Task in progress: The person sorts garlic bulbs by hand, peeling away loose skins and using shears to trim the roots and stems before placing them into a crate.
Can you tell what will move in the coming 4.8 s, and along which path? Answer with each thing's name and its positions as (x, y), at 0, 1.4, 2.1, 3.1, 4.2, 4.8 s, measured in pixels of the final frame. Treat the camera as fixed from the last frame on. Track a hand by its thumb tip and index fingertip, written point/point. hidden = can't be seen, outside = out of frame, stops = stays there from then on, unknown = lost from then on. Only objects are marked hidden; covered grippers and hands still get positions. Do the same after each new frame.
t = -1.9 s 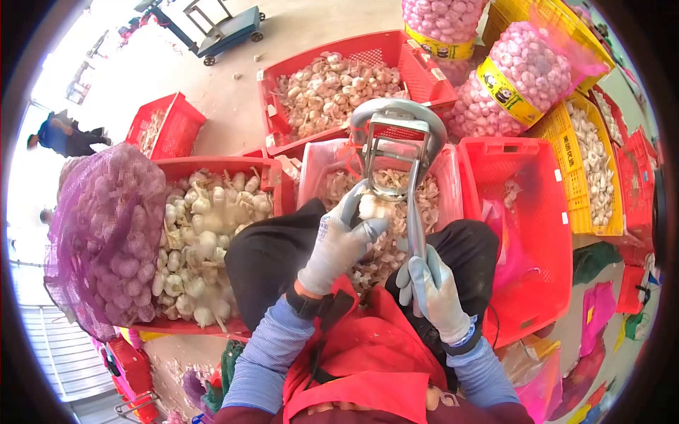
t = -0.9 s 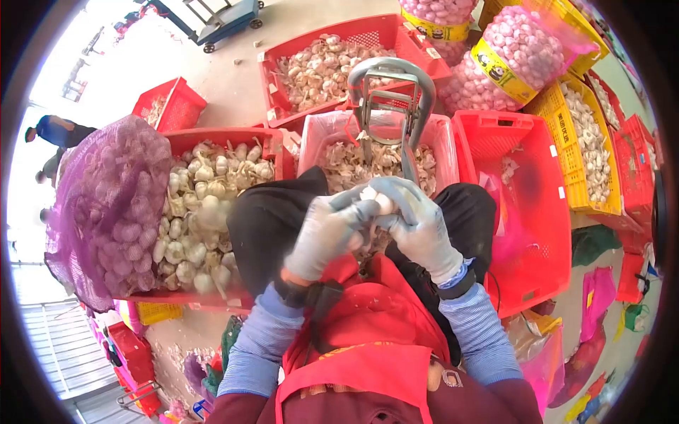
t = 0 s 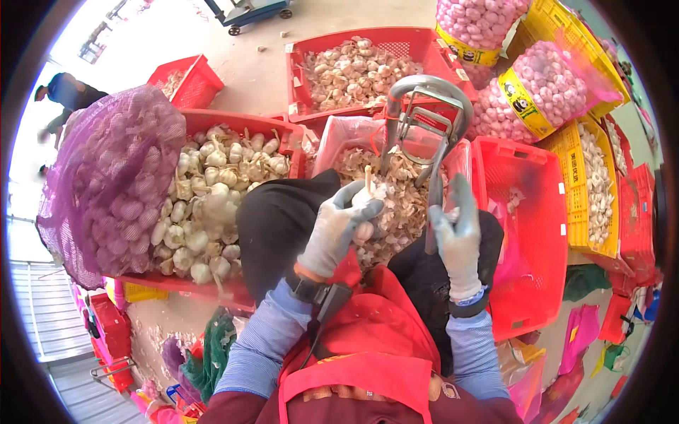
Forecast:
white garlic bulb with stem: (368, 199) (374, 234) (431, 244) hidden hidden hidden
small pinkish garlic bulb: (363, 231) (351, 273) (362, 261) hidden hidden hidden
round white garlic bulb: hidden hidden hidden hidden (350, 233) (392, 264)
left hand: (378, 206)/(376, 190) (376, 246)/(385, 217) (376, 215)/(376, 200) (166, 208)/(184, 215) (352, 235)/(356, 222) (396, 277)/(391, 254)
right hand: (440, 208)/(452, 186) (421, 253)/(424, 233) (456, 239)/(416, 228) (539, 236)/(532, 227) (353, 255)/(363, 218) (407, 269)/(398, 253)

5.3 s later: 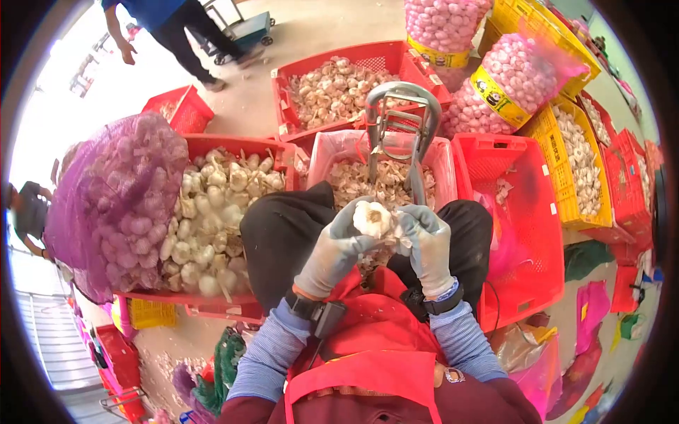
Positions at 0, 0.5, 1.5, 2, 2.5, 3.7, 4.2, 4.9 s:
round white garlic bulb: (372, 218) (378, 179) (383, 161) (380, 212) (396, 210) hidden hidden hidden
small white garlic bulb: hidden hidden hidden hidden hidden (371, 182) (371, 221) hidden
left hand: (376, 237)/(374, 201) (386, 193)/(383, 167) (390, 163)/(390, 154) (389, 228)/(384, 186) (364, 229)/(362, 192) (358, 175)/(377, 174) (358, 239)/(340, 196) (232, 225)/(227, 224)
right hand: (403, 217)/(398, 214) (417, 210)/(408, 209) (409, 210)/(417, 201) (392, 207)/(393, 196) (399, 226)/(395, 201) (424, 200)/(439, 167) (389, 220)/(367, 221) (416, 216)/(403, 213)

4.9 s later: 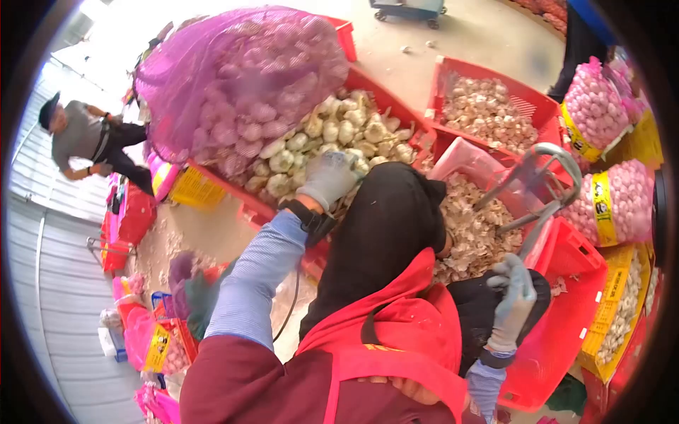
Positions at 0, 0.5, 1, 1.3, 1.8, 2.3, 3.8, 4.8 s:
garlic bulb with long stem: hidden (437, 214) (522, 275) (489, 264) (503, 231) (496, 198) (498, 270) (497, 245)
cream garlic bulb: hidden (394, 223) (432, 236) (451, 243) (477, 252) (484, 226) (470, 283) (461, 261)
left hand: (353, 168)/(346, 164) (424, 196)/(424, 203) (468, 233)/(476, 193) (477, 280)/(505, 247) (500, 234)/(504, 218) (484, 185)/(499, 202) (503, 256)/(497, 277) (491, 237)/(482, 251)
right hand: (520, 268)/(508, 258) (472, 276)/(489, 238) (528, 272)/(525, 260) (511, 267)/(488, 260) (543, 266)/(544, 256) (520, 260)/(516, 249) (493, 284)/(509, 255) (490, 259)/(505, 232)

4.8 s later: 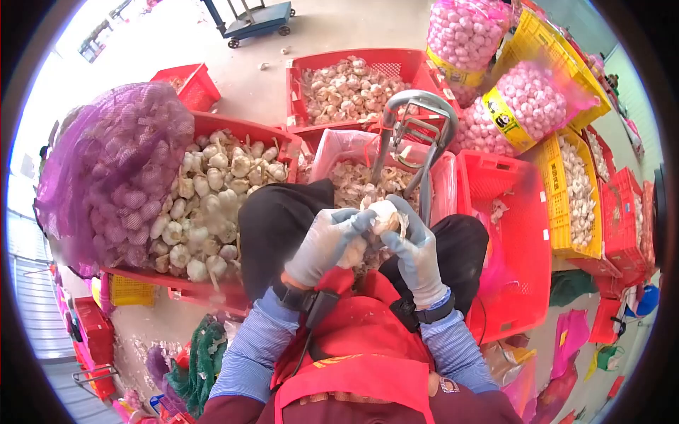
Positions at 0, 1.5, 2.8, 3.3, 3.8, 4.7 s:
garlic bulb with long stem: (384, 217) (373, 193) (394, 162) (399, 164) (401, 161) (401, 171)
cream garlic bulb: (352, 251) (363, 226) (389, 196) (398, 194) (400, 191) (394, 204)
left hand: (370, 215)/(372, 231) (366, 192)/(381, 175) (395, 167)/(399, 166) (406, 165)/(397, 156) (406, 160)/(397, 154) (398, 169)/(402, 162)
right hand: (382, 235)/(390, 201) (429, 204)/(436, 191) (417, 228)/(415, 220) (431, 227)/(419, 221) (425, 232)/(424, 225) (425, 217)/(438, 194)

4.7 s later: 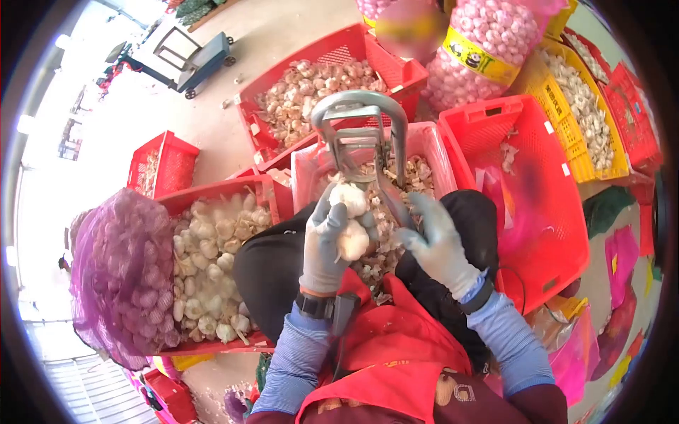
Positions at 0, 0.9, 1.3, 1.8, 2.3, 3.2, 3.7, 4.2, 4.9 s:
metal lever handle of garlic cutter: (394, 201) (394, 201) (394, 201) (394, 201) (394, 201) (394, 201) (394, 201) (398, 219) (406, 205)
garlic bulb with long stem: (348, 199) (388, 292) (421, 267) (538, 225) hidden hidden hidden hidden hidden
cream garlic bulb: (352, 241) (370, 280) (379, 299) hidden hidden hidden hidden hidden hidden
pale garlic bulb: hidden hidden hidden hidden hidden (204, 275) (237, 132) hidden hidden
left hand: (338, 205)/(351, 183) (378, 291)/(374, 279) (318, 266)/(366, 240) (198, 280)/(205, 261) (185, 301)/(183, 288) (179, 277)/(189, 273) (197, 291)/(193, 274) (217, 244)/(212, 225) (215, 242)/(202, 218)
right hand: (403, 228)/(410, 198) (377, 303)/(392, 248) (441, 254)/(408, 248) (549, 208)/(533, 207) (522, 213)/(517, 216) (374, 268)/(372, 236) (263, 155)/(249, 92) (396, 228)/(394, 219) (391, 231)/(395, 217)

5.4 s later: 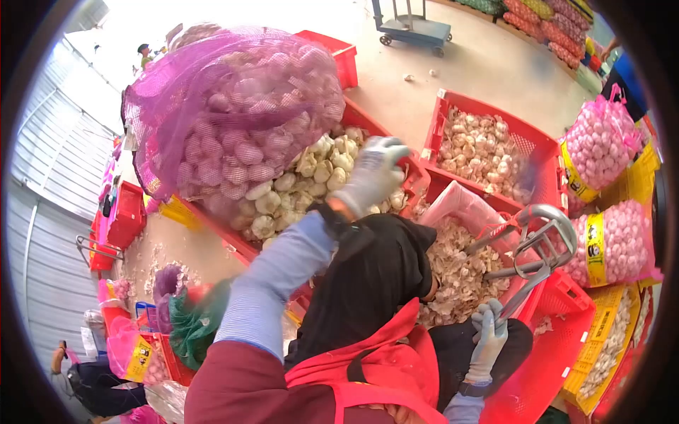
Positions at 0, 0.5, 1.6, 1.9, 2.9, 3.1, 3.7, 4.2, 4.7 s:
metal lever handle of garlic cutter: (517, 298) (513, 302) (512, 304) (518, 311) (513, 306) (510, 300) (525, 320) (524, 312) (524, 312)
garlic bulb with brown root: hidden hidden (487, 280) (501, 281) (512, 273) (507, 268) (496, 264) (494, 278) (471, 309)
left hand: (398, 165)/(407, 149) (331, 157)/(336, 154) (487, 286)/(494, 263) (503, 282)/(504, 268) (513, 256)/(515, 272) (507, 265)/(510, 260) (485, 247)/(497, 257) (488, 258)/(493, 266) (465, 292)/(475, 301)
right hand: (489, 311)/(491, 302) (492, 312)/(499, 301) (500, 314)/(504, 307) (498, 328)/(493, 323) (493, 323)/(490, 324) (491, 315)/(491, 312) (509, 337)/(496, 333) (505, 325)/(525, 312) (479, 311)/(489, 303)

